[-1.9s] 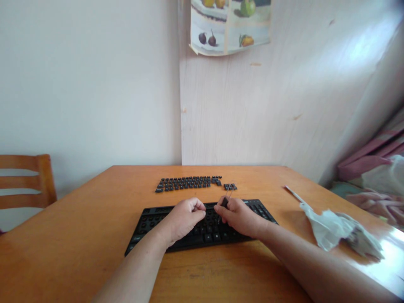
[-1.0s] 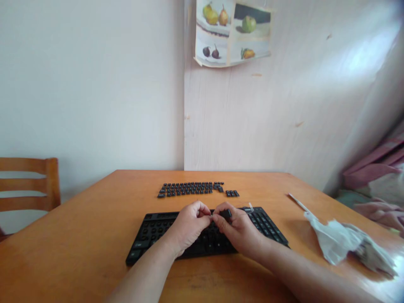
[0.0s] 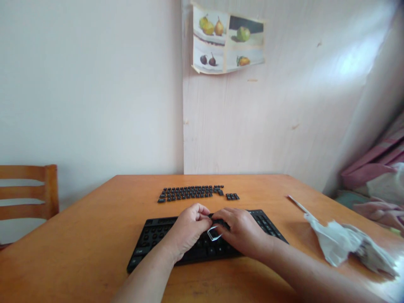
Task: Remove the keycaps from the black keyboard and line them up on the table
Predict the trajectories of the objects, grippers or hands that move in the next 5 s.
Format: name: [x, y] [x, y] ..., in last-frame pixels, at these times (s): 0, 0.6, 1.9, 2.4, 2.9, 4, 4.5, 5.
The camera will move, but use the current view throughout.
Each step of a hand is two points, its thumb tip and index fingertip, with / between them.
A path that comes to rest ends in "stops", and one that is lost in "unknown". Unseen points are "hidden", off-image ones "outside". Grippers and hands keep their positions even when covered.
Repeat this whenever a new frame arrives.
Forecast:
wire keycap puller with black grip: [220, 223] [224, 189] [218, 192] [234, 186] [238, 202] [234, 215] [242, 207] [235, 218]
small black keycap: [211, 217] hidden hidden [232, 199] stops
small black keycap: hidden hidden hidden hidden hidden hidden [231, 228] [216, 220]
left hand: [213, 220]/[211, 214] [197, 203]/[197, 204] [195, 202]/[196, 205] [197, 204]/[197, 207] [205, 212]/[205, 216] [214, 224]/[213, 227] [217, 228]/[215, 230] [217, 224]/[216, 219]
right hand: [218, 226]/[213, 221] [224, 195]/[223, 194] [218, 196]/[218, 196] [231, 178]/[228, 188] [231, 208]/[232, 206] [222, 218]/[228, 229] [229, 204]/[231, 217] [221, 216]/[223, 225]

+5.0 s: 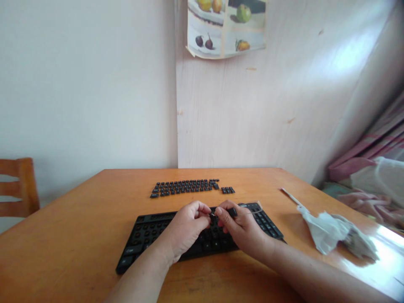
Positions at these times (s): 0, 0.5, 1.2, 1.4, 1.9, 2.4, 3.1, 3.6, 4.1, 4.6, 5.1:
wire keycap puller with black grip: [232, 213] [234, 214] [223, 217] [227, 204] [222, 181] [219, 183] [219, 185] [219, 186] [239, 169] [283, 193] [268, 194]
small black keycap: [212, 215] [208, 213] [208, 214] [214, 206] hidden hidden hidden hidden [233, 192] stops
left hand: [213, 219]/[212, 214] [211, 217]/[208, 214] [210, 217]/[208, 211] [206, 210]/[204, 207] [189, 194]/[189, 196] [189, 195]/[189, 197] [190, 196]/[191, 199] [191, 197]/[191, 199] [187, 192]/[186, 194] [168, 186]/[167, 188] [150, 187]/[147, 189]
right hand: [218, 211]/[219, 220] [220, 210]/[220, 220] [217, 223]/[211, 219] [219, 208]/[215, 207] [220, 188]/[218, 185] [217, 189]/[215, 188] [218, 190]/[215, 187] [220, 189]/[215, 188] [229, 169]/[228, 175] [280, 181]/[273, 187] [267, 188]/[263, 195]

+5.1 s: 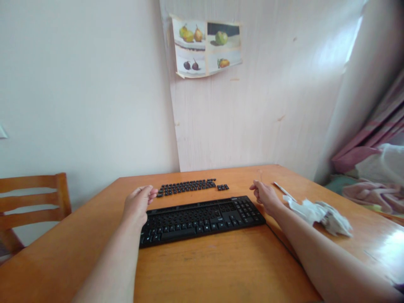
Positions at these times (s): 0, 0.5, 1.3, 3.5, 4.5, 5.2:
wire keycap puller with black grip: [256, 188] [256, 189] [255, 191] [259, 187] [156, 218] [152, 219]
left hand: [154, 187]/[152, 189] [143, 191]/[140, 192] [149, 195]/[148, 197] [139, 195]/[148, 199] [144, 194]/[153, 199] [146, 193]/[154, 199]
right hand: [254, 182]/[253, 189] [251, 184]/[250, 192] [250, 186]/[249, 194] [254, 176]/[250, 182] [149, 226]/[150, 224] [145, 227]/[149, 230]

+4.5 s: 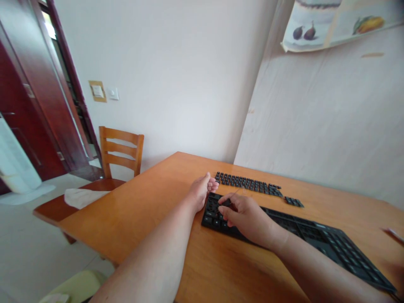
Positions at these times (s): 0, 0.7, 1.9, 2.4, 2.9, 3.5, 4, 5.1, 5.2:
wire keycap puller with black grip: [227, 204] [222, 203] [226, 201] [221, 201] [225, 200] [226, 201] [236, 193] [248, 186] [246, 189]
wide black keycap: [211, 214] [211, 214] [211, 214] [211, 214] [211, 214] [211, 214] hidden [223, 188] [223, 187]
left hand: [208, 173]/[214, 181] [211, 173]/[216, 181] [214, 174]/[217, 182] [215, 174]/[218, 183] [217, 176]/[218, 184] [219, 179]/[219, 185] [220, 178]/[220, 186] [221, 183]/[220, 185] [221, 182]/[220, 185]
right hand: [221, 209]/[219, 206] [215, 207]/[216, 211] [219, 201]/[220, 209] [215, 205]/[218, 209] [218, 202]/[218, 208] [222, 199]/[221, 206] [230, 192]/[229, 200] [242, 188]/[237, 186] [237, 190]/[235, 186]

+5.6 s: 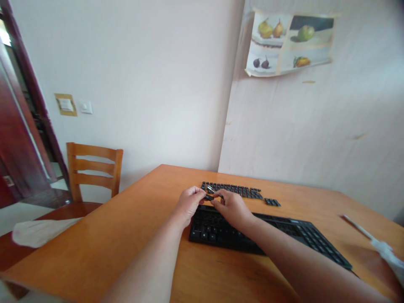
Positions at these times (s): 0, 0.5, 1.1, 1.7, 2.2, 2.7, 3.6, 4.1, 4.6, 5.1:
wire keycap puller with black grip: [218, 195] [218, 189] [211, 192] [212, 191] [213, 192] [213, 191] [222, 205] [216, 217] [212, 218] [217, 214]
left hand: [207, 192]/[206, 196] [193, 188]/[194, 192] [194, 188]/[194, 192] [195, 189]/[195, 192] [194, 189]/[195, 193] [194, 190]/[195, 193] [198, 192]/[199, 197] [199, 192]/[200, 198] stops
right hand: [213, 201]/[213, 199] [214, 195]/[215, 196] [208, 198]/[208, 199] [207, 196]/[208, 196] [211, 195]/[212, 201] [210, 193]/[211, 200] [217, 214]/[215, 212] [213, 226]/[207, 227] [211, 226]/[206, 232] [204, 219]/[209, 227]

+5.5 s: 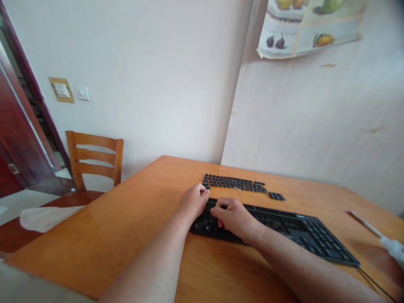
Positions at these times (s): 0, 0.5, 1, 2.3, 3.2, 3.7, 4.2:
wire keycap puller with black grip: [223, 206] [231, 199] [235, 194] [231, 190] [221, 185] [229, 180] [231, 195]
small black keycap: [213, 217] [216, 208] [218, 195] [220, 189] [213, 188] stops
left hand: [208, 192]/[207, 195] [207, 192]/[208, 195] [220, 193]/[220, 191] [204, 183]/[202, 182] [200, 185]/[200, 185] [201, 185]/[201, 186] [204, 188]/[205, 190]
right hand: [213, 211]/[218, 218] [219, 201]/[223, 207] [223, 187]/[225, 195] [223, 191]/[223, 189] [217, 190]/[216, 189] [221, 180]/[218, 182] [221, 199]/[222, 205]

